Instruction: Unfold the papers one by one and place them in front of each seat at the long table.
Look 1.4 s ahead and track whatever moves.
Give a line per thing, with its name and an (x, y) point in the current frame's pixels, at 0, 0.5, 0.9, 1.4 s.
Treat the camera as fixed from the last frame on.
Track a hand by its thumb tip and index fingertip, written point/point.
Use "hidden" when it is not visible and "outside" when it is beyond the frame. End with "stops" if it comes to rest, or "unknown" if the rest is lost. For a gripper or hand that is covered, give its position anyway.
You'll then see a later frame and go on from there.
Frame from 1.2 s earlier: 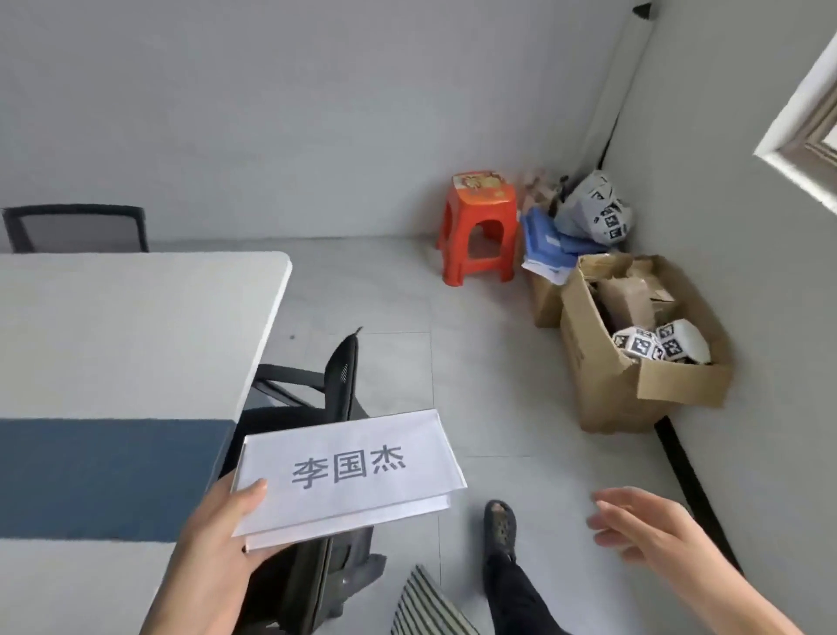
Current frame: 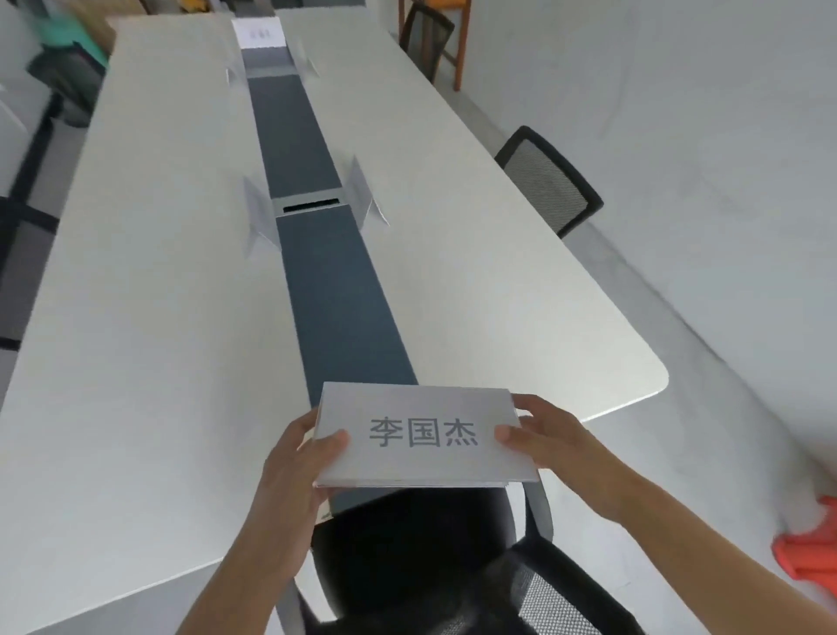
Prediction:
white folded paper name card printed 李国杰: (422, 435) (371, 327) (334, 287) (339, 283)
left hand: (348, 440)/(350, 406) (314, 413)/(295, 406) (325, 433)/(301, 414) (327, 430)/(303, 412)
right hand: (499, 435)/(487, 406) (404, 322)/(411, 312) (358, 287)/(370, 269) (368, 271)/(367, 256)

